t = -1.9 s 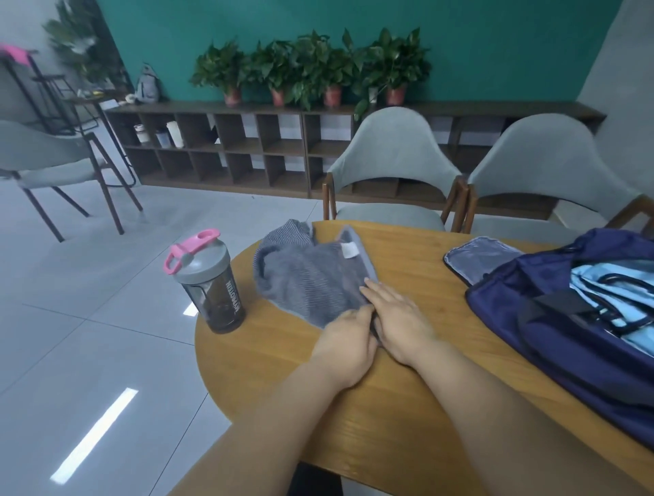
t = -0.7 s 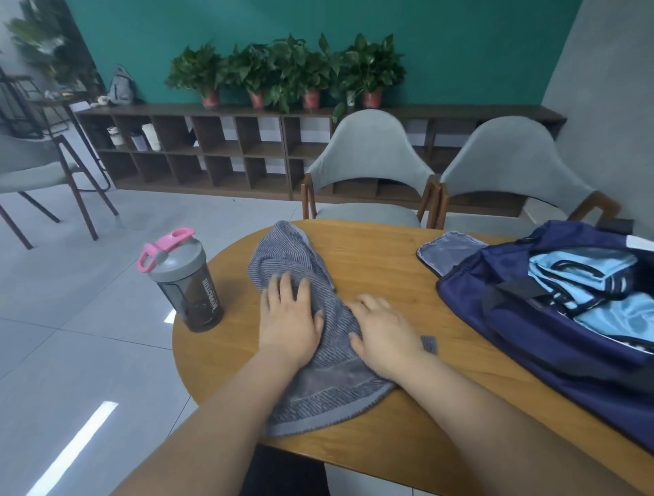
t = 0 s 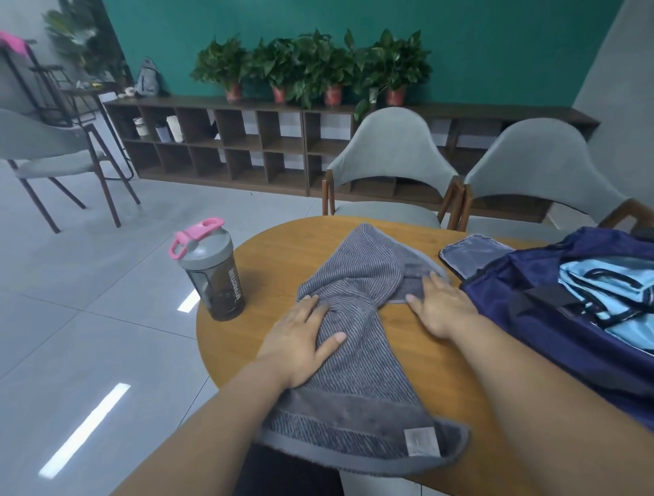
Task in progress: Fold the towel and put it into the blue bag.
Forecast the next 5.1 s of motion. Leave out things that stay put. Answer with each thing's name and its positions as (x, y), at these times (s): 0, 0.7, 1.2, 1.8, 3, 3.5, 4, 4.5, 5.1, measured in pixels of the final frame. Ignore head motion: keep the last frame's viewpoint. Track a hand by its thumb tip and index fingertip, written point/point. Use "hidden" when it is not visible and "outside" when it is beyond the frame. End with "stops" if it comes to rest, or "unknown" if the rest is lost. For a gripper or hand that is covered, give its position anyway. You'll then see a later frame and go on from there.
gray striped towel: (358, 332) (350, 327) (358, 326) (350, 325) (376, 301) (404, 227) (422, 207) (424, 209) (398, 341)
left hand: (341, 332)/(327, 303) (322, 305)/(312, 291) (327, 313)/(322, 289) (336, 314)/(319, 290) (374, 315)/(368, 315) (348, 182)/(346, 166) (302, 81)/(310, 112) (293, 35)/(299, 72) (326, 311)/(316, 327)
right hand: (406, 292)/(426, 273) (389, 291)/(408, 273) (405, 285)/(420, 270) (364, 323)/(368, 287) (407, 385)/(413, 353) (514, 169)/(503, 161) (623, 70)/(607, 91) (624, 39)/(604, 67) (457, 324)/(468, 332)

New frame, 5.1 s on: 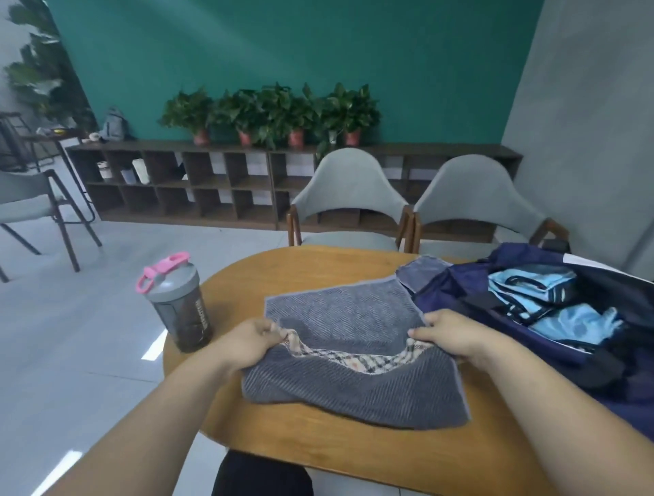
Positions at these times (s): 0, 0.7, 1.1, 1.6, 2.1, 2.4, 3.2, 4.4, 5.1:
gray striped towel: (356, 353) (349, 336) (349, 335) (348, 338) (351, 336) (342, 270) (348, 257) (341, 340) (339, 346)
left hand: (289, 331)/(281, 347) (278, 323)/(277, 296) (292, 322)/(278, 301) (279, 298)/(269, 283) (275, 293)/(273, 288) (267, 222)/(264, 211) (244, 165)/(250, 176) (245, 335)/(250, 336) (259, 331)/(272, 325)
right hand: (405, 333)/(415, 339) (402, 295)/(395, 276) (403, 297)/(395, 277) (396, 284)/(385, 270) (392, 284)/(393, 277) (401, 222)/(408, 201) (428, 160)/(436, 168) (427, 331)/(428, 327) (413, 330)/(402, 326)

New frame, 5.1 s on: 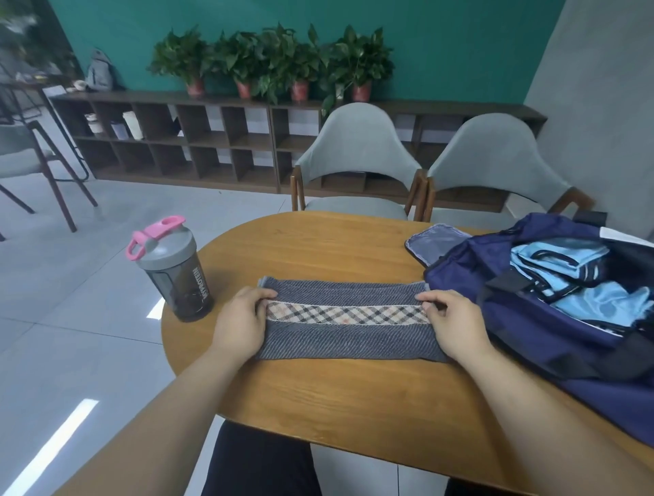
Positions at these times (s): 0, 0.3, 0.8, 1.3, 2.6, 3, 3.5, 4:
gray striped towel: (347, 320) (354, 319) (349, 318) (354, 317) (371, 313) (378, 319) (371, 312) (369, 313)
left hand: (262, 302)/(276, 296) (272, 297)/(279, 286) (296, 306)/(294, 283) (327, 305)/(321, 276) (361, 378)/(362, 343) (343, 349)/(347, 332) (345, 291)/(333, 263) (330, 303)/(334, 284)
right hand: (427, 305)/(416, 301) (434, 302)/(424, 293) (397, 301)/(397, 280) (386, 313)/(392, 287) (398, 376)/(397, 360) (397, 396)/(396, 343) (394, 292)/(402, 305) (390, 295)/(408, 308)

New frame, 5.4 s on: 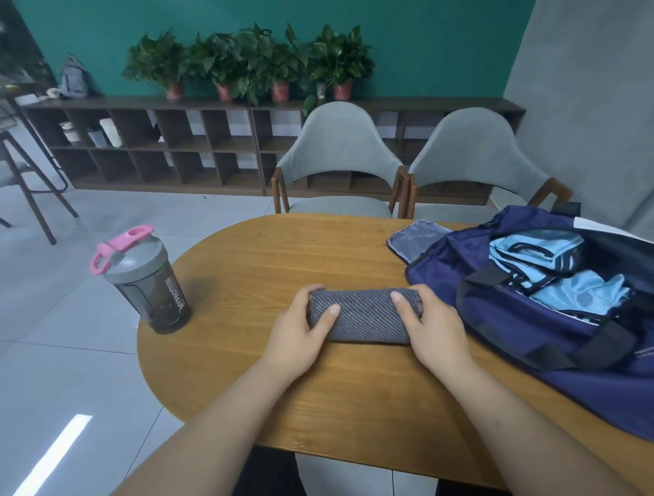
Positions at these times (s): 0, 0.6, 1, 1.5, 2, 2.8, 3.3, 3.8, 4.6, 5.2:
gray striped towel: (365, 315) (368, 321) (367, 323) (380, 367) (455, 408) (612, 260) (586, 299) outside outside outside
navy blue duffel bag: (542, 307) (542, 307) (542, 307) (542, 307) (542, 307) (542, 307) (542, 307) (553, 340) (556, 339) (558, 344)
light blue garment with black trim: (552, 271) (552, 271) (552, 271) (552, 271) (552, 271) (552, 271) (563, 269) (576, 308) (575, 301) (567, 306)
left hand: (336, 306)/(326, 286) (350, 305)/(349, 290) (356, 311)/(352, 291) (367, 381)/(352, 351) (432, 421)/(424, 382) (601, 294)/(627, 217) (559, 316)/(548, 268) (601, 266)/(551, 252) (575, 279)/(562, 267) (574, 283)/(564, 266)
right hand: (398, 293)/(404, 295) (393, 310)/(373, 293) (378, 309)/(374, 294) (395, 360)/(384, 332) (485, 426)/(469, 373) (612, 282)/(627, 257) (596, 320)/(600, 298) (645, 289)/(637, 269) outside outside

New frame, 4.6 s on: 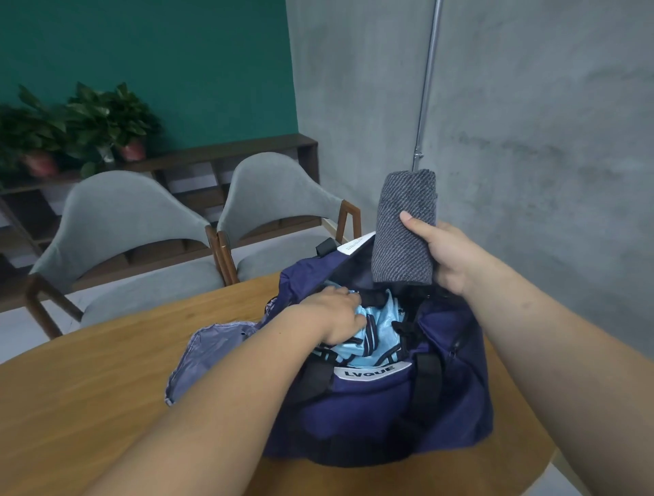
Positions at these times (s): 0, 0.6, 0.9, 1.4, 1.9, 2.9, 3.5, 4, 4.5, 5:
gray striped towel: (404, 230) (422, 212) (401, 218) (412, 213) (357, 252) (339, 282) (340, 284) (347, 293) (354, 292) (353, 290)
navy blue duffel bag: (373, 368) (377, 369) (371, 377) (377, 373) (371, 377) (363, 373) (359, 377) (364, 378) (366, 377) (364, 371)
light blue garment with black trim: (368, 332) (366, 337) (362, 345) (371, 345) (359, 342) (347, 344) (325, 341) stops
left hand: (360, 312)/(353, 299) (364, 313)/(357, 294) (363, 301)/(360, 265) (353, 307)/(361, 286) (348, 315)/(355, 292) (338, 320)/(324, 300) (340, 300)/(333, 298) (332, 298)/(326, 286) (341, 313)/(347, 283) (322, 270)/(316, 279)
right hand: (401, 216)/(394, 221) (429, 198)/(407, 209) (409, 195)/(386, 209) (416, 192)/(393, 206) (363, 277)/(367, 257) (369, 282)/(350, 263) (363, 282)/(356, 275) (360, 306)/(352, 285) (355, 298)/(351, 273) (382, 280)/(378, 277)

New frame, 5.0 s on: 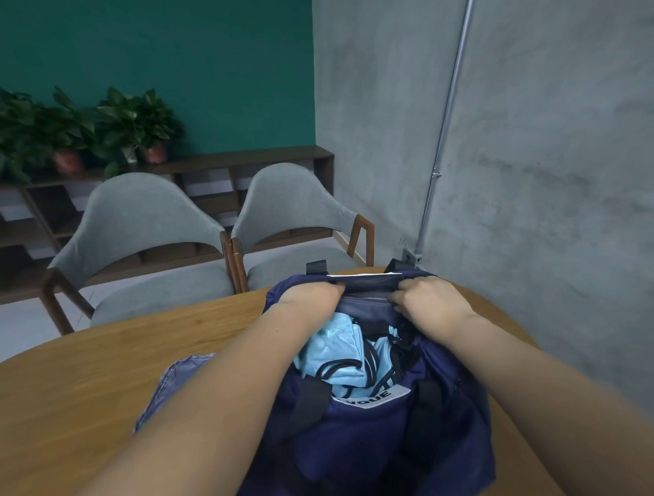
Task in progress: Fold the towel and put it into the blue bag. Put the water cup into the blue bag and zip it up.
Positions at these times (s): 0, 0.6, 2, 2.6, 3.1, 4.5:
gray shaker cup with pink cap: hidden hidden outside outside outside (159, 405)
navy blue duffel bag: (373, 394) (362, 386) (356, 414) (252, 410) (252, 410) (336, 410)
left hand: (336, 286)/(329, 294) (322, 319)/(329, 294) (61, 474)/(67, 415) outside outside (135, 387)/(100, 355)
right hand: (397, 301)/(392, 297) (401, 307)/(393, 302) (93, 461)/(88, 432) outside outside (264, 410)/(278, 371)

